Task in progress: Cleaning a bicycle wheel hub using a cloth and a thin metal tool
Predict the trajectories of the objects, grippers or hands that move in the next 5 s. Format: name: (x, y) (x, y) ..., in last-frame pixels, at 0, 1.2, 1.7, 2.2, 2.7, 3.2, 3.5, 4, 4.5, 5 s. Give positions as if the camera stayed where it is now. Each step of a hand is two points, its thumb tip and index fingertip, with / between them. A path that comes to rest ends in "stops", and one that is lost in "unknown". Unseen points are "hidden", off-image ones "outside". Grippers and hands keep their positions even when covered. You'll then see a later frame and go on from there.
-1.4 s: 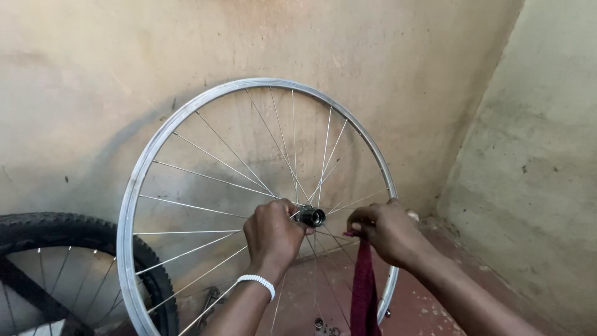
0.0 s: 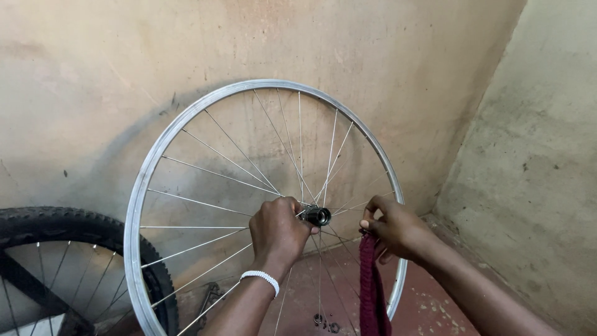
maroon cloth: (371, 287) (376, 278) (371, 278) (398, 283) (376, 284) (377, 285) (355, 294) (350, 305) (345, 306) (360, 314)
right hand: (362, 224)/(365, 217) (359, 217)/(365, 226) (367, 226)/(366, 218) (382, 215)/(387, 229) (370, 218)/(371, 214) (368, 212)/(366, 221) (333, 229)/(335, 227) (339, 245)/(328, 233) (339, 253)/(327, 227) (328, 247)/(332, 221)

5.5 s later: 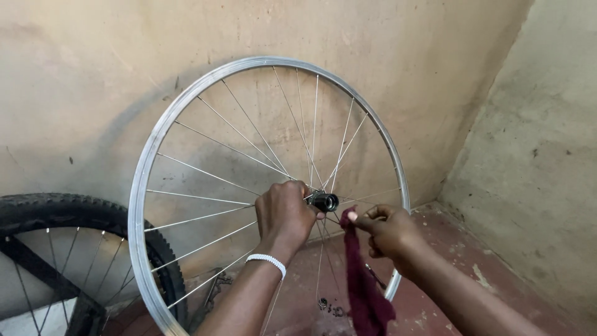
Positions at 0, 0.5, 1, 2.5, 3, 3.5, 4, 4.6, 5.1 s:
silver spoked bicycle wheel: (299, 200) (300, 199) (298, 192) (293, 185) (292, 183) (300, 194) (305, 188) stops
maroon cloth: (363, 285) (372, 315) (364, 297) (349, 252) (321, 255) (336, 256) (368, 229) (361, 245) (365, 249)
left hand: (315, 213)/(312, 208) (318, 211)/(310, 197) (312, 203)/(308, 194) (310, 198)/(303, 190) (298, 191)/(300, 193) (314, 203)/(315, 199) (317, 195)/(316, 195) (325, 199)/(318, 194) (329, 201)/(321, 190)
right hand: (353, 221)/(364, 224) (337, 293)/(350, 269) (346, 273)/(349, 268) (343, 208)/(332, 195) (326, 200)/(322, 192) (347, 196)/(339, 201) (358, 161)/(353, 160) (360, 205)/(366, 191) (371, 237)/(373, 221)

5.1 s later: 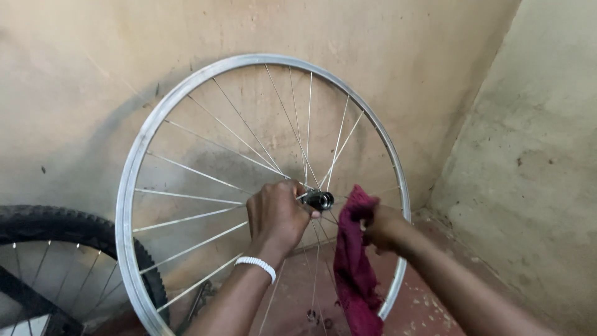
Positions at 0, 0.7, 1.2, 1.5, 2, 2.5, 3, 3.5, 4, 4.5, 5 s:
silver spoked bicycle wheel: (294, 199) (293, 195) (298, 205) (294, 203) (299, 207) (299, 207) (300, 209) (300, 210) (299, 206) (302, 205) (304, 205)
maroon cloth: (354, 261) (367, 255) (399, 254) (386, 246) (354, 264) (359, 275) (362, 291) (365, 272) (373, 278) (361, 270) (336, 284)
left hand: (315, 213)/(308, 202) (313, 209)/(307, 199) (316, 217)/(312, 212) (314, 214)/(310, 208) (318, 218)/(310, 215) (319, 220)/(309, 214) (322, 222)/(311, 213) (319, 221)/(312, 212) (317, 219)/(310, 211) (316, 215)/(310, 210) (312, 231)/(316, 217)
right hand: (360, 249)/(362, 232) (357, 225)/(374, 220) (361, 198)/(363, 210) (402, 203)/(401, 207) (362, 211)/(360, 201) (343, 221)/(340, 189) (356, 234)/(363, 244) (388, 217)/(386, 225) (366, 226)/(372, 241) (339, 199)/(345, 199) (320, 218)/(337, 215)

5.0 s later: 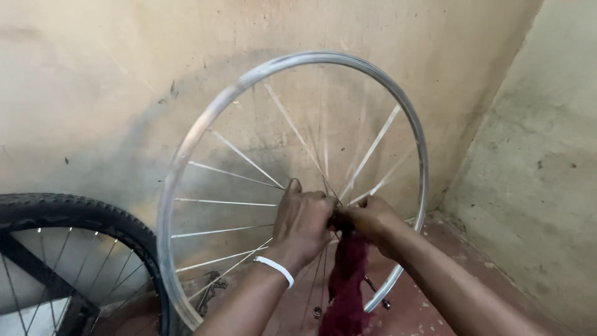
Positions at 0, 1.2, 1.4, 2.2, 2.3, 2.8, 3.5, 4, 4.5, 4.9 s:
silver spoked bicycle wheel: (317, 203) (315, 202) (306, 206) (304, 203) (304, 200) (298, 192) (294, 192) (294, 203) (291, 203) (289, 202)
maroon cloth: (347, 283) (342, 279) (340, 274) (352, 274) (356, 265) (367, 275) (350, 275) (331, 274) (347, 286) (344, 280)
left hand: (325, 229)/(329, 215) (294, 234)/(300, 246) (288, 214)/(303, 230) (295, 193)/(307, 199) (297, 186)/(310, 194) (286, 181)/(307, 188) (287, 178)/(300, 190) (289, 182)/(300, 200) (283, 184)/(299, 202) (281, 182)/(298, 203)
right hand: (332, 215)/(349, 213) (332, 207)/(343, 212) (327, 205)/(342, 213) (349, 225)/(357, 220) (361, 199)/(364, 200) (344, 212)/(339, 195) (330, 209)/(333, 198) (328, 201)/(333, 211) (324, 209)/(328, 208) (329, 220)/(331, 210)

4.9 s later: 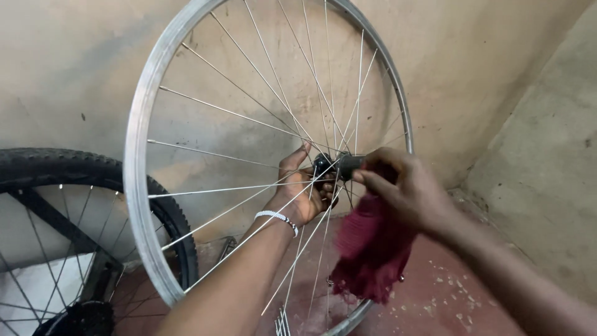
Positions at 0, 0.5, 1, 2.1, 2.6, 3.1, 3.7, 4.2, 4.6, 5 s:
silver spoked bicycle wheel: (315, 163) (320, 164) (322, 162) (322, 157) (326, 157) (326, 157) (326, 159) (328, 162) (326, 160) (330, 163)
maroon cloth: (373, 245) (362, 244) (389, 248) (377, 230) (377, 235) (384, 246) (388, 217) (393, 223) (376, 228) (383, 242)
left hand: (307, 141)/(324, 164) (310, 142)/(330, 164) (310, 138)/(332, 163) (303, 133)/(330, 159) (297, 128)/(330, 155) (298, 132)/(336, 155) (303, 135)/(330, 159) (307, 141)/(335, 163) (313, 138)/(335, 162) (323, 142)/(336, 165)
right hand: (360, 182)/(362, 172) (358, 167)/(363, 175) (367, 185)/(366, 176) (374, 192)/(368, 164) (367, 172)/(377, 167) (371, 174)/(373, 149) (395, 161)/(379, 161) (381, 166)/(388, 154) (371, 172)/(376, 170) (378, 173)/(378, 160)

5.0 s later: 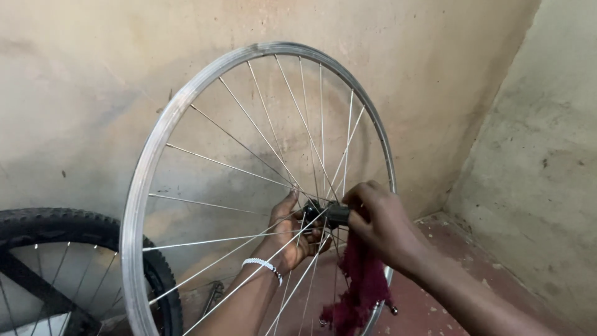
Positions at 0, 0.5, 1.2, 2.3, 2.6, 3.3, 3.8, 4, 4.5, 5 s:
silver spoked bicycle wheel: (305, 209) (302, 207) (304, 204) (303, 198) (305, 194) (326, 196) (326, 186) (326, 188) (330, 192) (329, 200)
maroon cloth: (361, 285) (346, 283) (364, 281) (366, 265) (388, 271) (354, 260) (361, 259) (362, 263) (373, 272) (380, 281)
left hand: (297, 190)/(311, 210) (291, 182)/(313, 206) (291, 182)/(314, 204) (287, 179)/(311, 197) (284, 177)/(317, 189) (315, 219)/(332, 221) (309, 195)/(339, 201) (300, 184)/(340, 188) (316, 189)/(348, 201) (317, 191)/(349, 209)
right hand: (350, 216)/(350, 203) (346, 218)/(344, 215) (351, 214)/(347, 209) (359, 206)/(352, 207) (349, 213)/(342, 212) (329, 225)/(342, 209) (332, 221)/(341, 199) (331, 224)/(342, 203) (333, 225)/(343, 206) (334, 229)/(347, 210)

